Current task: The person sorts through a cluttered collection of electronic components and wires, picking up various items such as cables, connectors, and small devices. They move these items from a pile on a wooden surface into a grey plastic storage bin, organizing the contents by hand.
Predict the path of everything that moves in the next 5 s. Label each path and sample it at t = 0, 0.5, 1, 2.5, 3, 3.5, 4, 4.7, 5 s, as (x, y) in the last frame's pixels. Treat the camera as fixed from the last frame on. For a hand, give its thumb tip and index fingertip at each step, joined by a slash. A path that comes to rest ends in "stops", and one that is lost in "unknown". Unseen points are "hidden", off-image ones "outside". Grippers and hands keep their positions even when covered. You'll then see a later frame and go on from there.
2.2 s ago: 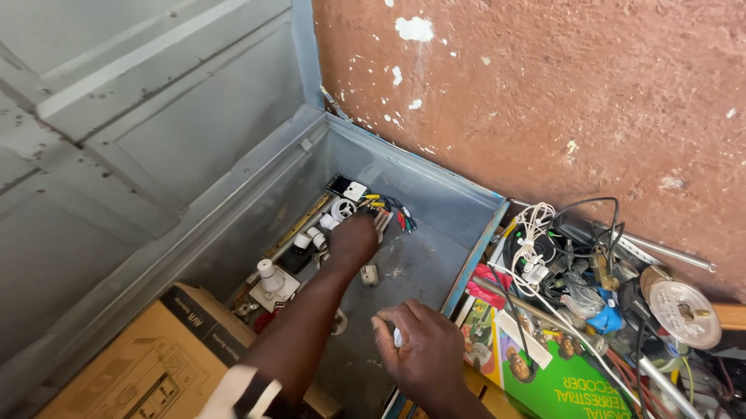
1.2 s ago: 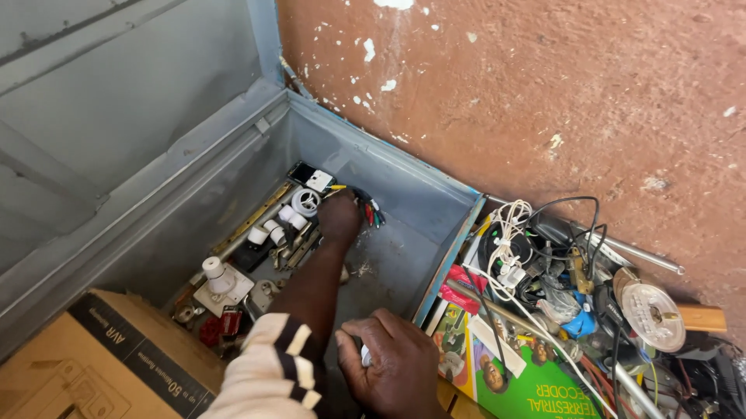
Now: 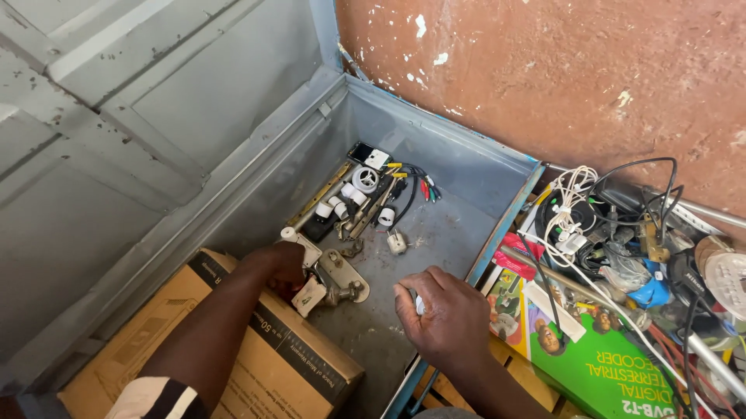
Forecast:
metal heating rod with red wires: (556, 277) (556, 277) (556, 277) (556, 277) (556, 277) (589, 263) (704, 278) outside (673, 195)
small white electrical socket: (418, 305) (418, 301) (447, 272) hidden hidden hidden hidden hidden hidden
left hand: (294, 284)/(290, 279) (295, 261)/(304, 260) (390, 231)/(400, 248) (456, 262)/(445, 249) (463, 273)/(459, 256) (491, 285)/(501, 260) (510, 308)/(523, 289) (559, 370)/(580, 307) (525, 366)/(579, 292)
right hand: (396, 288)/(400, 287) (396, 286)/(399, 285) (453, 229)/(421, 245) (566, 331)/(553, 319) (564, 321)/(563, 278) (583, 295)/(580, 282) (698, 294)/(659, 280) (711, 298)/(688, 251) (602, 254)/(613, 201)

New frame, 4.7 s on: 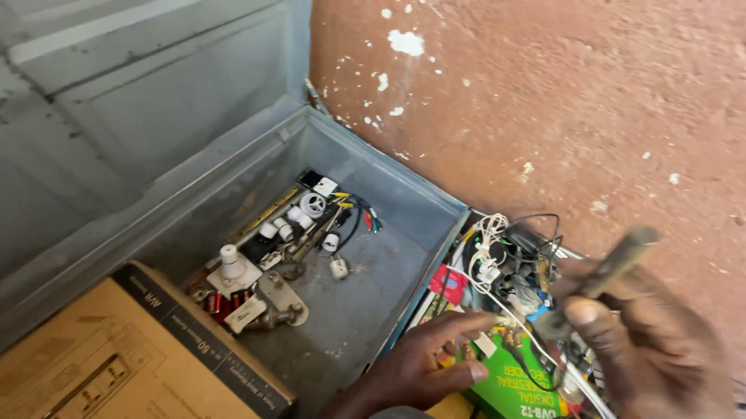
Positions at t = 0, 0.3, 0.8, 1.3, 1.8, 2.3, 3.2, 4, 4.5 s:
metal heating rod with red wires: (600, 279) (550, 238) (543, 163) (379, 256) (386, 283) (375, 296) stops
looped black cable: (537, 236) (537, 236) (537, 236) (537, 236) (537, 236) (537, 236) (549, 251) (663, 235) outside
left hand: (478, 369)/(493, 322) (460, 358)/(495, 307) (391, 280)/(404, 272) (355, 280)/(363, 278) (375, 320)/(371, 309) (371, 270)/(378, 268) (413, 277)/(411, 262) (414, 277)/(414, 262) (412, 277)/(419, 268)
right hand: (571, 309)/(560, 279) (513, 273)/(520, 239) (529, 170)/(538, 145) (469, 259)/(457, 250) (462, 342)/(470, 329) (605, 295)/(601, 302) (544, 250)/(543, 243) (659, 239)/(628, 229) outside

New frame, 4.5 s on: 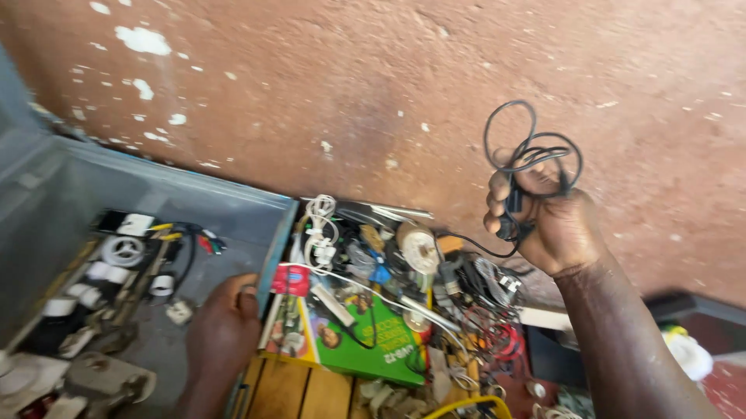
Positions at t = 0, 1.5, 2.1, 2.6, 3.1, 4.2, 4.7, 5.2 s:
white wire spool: (418, 249) (414, 241) (407, 248) (390, 256) (393, 247) (263, 282) (202, 290) (222, 279)
white electrical plug: (178, 311) (178, 311) (178, 311) (178, 311) (178, 311) (178, 311) (165, 310) (152, 308)
left hand: (247, 291)/(255, 277) (254, 289)/(254, 275) (255, 290)/(254, 276) (257, 290)/(254, 274) (276, 287)/(288, 276) (230, 293)/(243, 278) (168, 302)/(176, 294) (201, 283)/(210, 284)
right hand: (520, 167)/(500, 161) (414, 271)/(418, 219) (409, 282)/(412, 222) (386, 291)/(393, 225) (391, 281)/(391, 233) (271, 329)/(277, 232) (202, 401)/(196, 374) outside/(173, 400)

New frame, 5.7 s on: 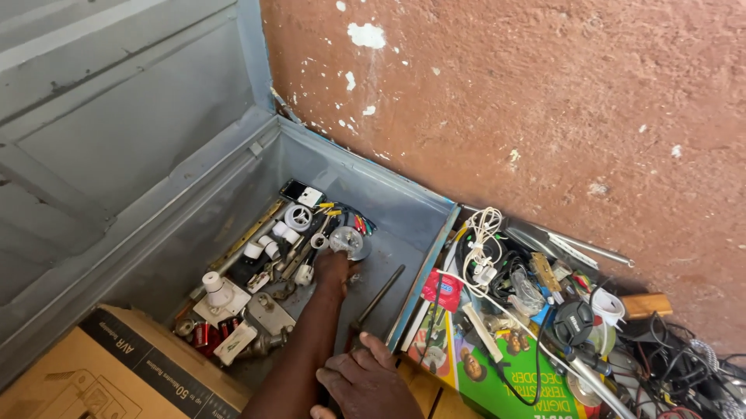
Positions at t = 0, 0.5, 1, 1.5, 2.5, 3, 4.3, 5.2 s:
long silver metal tube: (589, 247) (589, 247) (589, 247) (589, 247) (594, 219) (408, 244) (251, 234) (251, 234)
left hand: (343, 256)/(344, 249) (359, 257)/(364, 251) (400, 304)/(391, 294) (397, 303)/(392, 287) (394, 302)/(399, 290) (373, 282)/(401, 269) (386, 300)/(378, 284) (401, 300)/(396, 286)
right hand: (310, 407)/(318, 373) (334, 371)/(335, 386) (573, 257)/(561, 248) (530, 238)/(532, 208) (611, 231)/(625, 223) (481, 309)/(485, 296) (630, 261)/(623, 253) (588, 261)/(593, 254)

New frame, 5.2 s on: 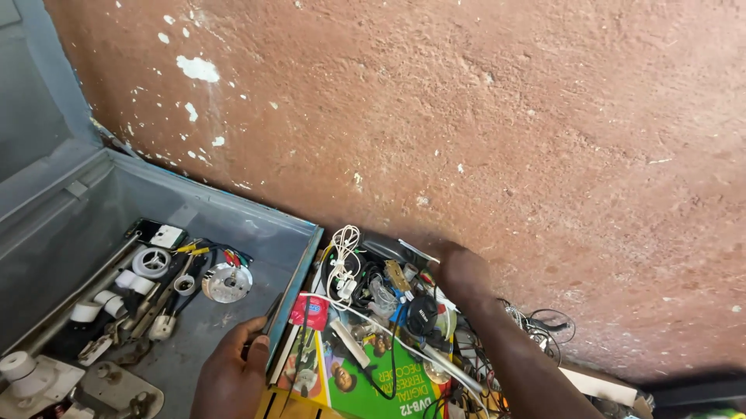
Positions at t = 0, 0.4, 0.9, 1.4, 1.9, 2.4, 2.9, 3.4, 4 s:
white LED strip: (420, 251) (423, 236) (416, 389) (415, 386) (415, 386) (415, 386) (415, 386) (415, 386) hidden
short grey pipe fitting: hidden hidden hidden (416, 268) (328, 332) (303, 332) (297, 332) stops
threaded metal pipe fitting: hidden hidden hidden hidden hidden hidden (380, 292) (370, 327) (320, 343)
left hand: (265, 331)/(263, 317) (267, 333)/(266, 317) (269, 334)/(268, 318) (272, 334)/(271, 314) (315, 349)/(320, 316) (302, 342)/(308, 311) (289, 345)/(305, 306) (294, 343)/(309, 312) (294, 333)/(292, 335)
right hand: (430, 261)/(434, 254) (432, 258)/(439, 257) (435, 360)/(434, 368) (417, 274)/(427, 275) (339, 330)/(338, 335) (372, 315)/(363, 311) (382, 336)/(378, 329) (371, 331)/(367, 315) (320, 360)/(323, 341)

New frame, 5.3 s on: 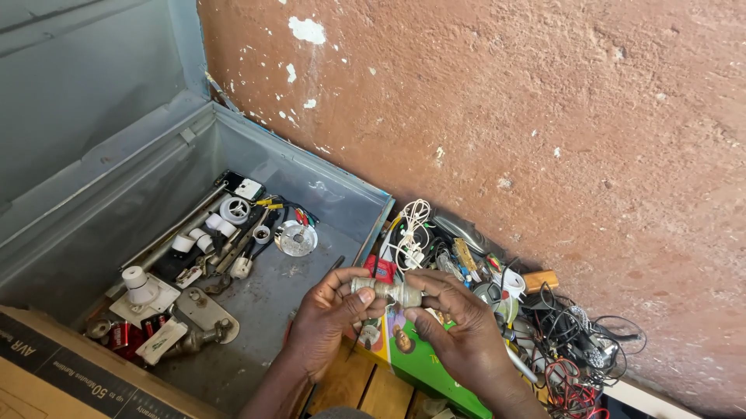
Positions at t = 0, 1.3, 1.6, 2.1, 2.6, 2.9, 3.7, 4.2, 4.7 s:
short grey pipe fitting: (366, 290) (372, 293) (367, 290) (361, 309) (301, 254) (286, 226) (276, 222) (274, 224) hidden
threaded metal pipe fitting: (406, 296) (408, 299) (398, 301) (385, 289) (304, 244) (292, 219) (285, 214) stops
left hand: (369, 292)/(370, 273) (374, 299)/(377, 279) (371, 295)/(371, 274) (368, 313)/(372, 279) (298, 264)/(301, 258) (289, 232)/(291, 232) (279, 231)/(273, 216) (269, 235)/(266, 224) (271, 225)/(271, 223)
right hand: (408, 314)/(405, 281) (417, 277)/(414, 324) (408, 294)/(401, 303) (403, 282)/(394, 283) (407, 309)/(392, 295) (408, 309)/(395, 296) (397, 317)/(384, 306) stops

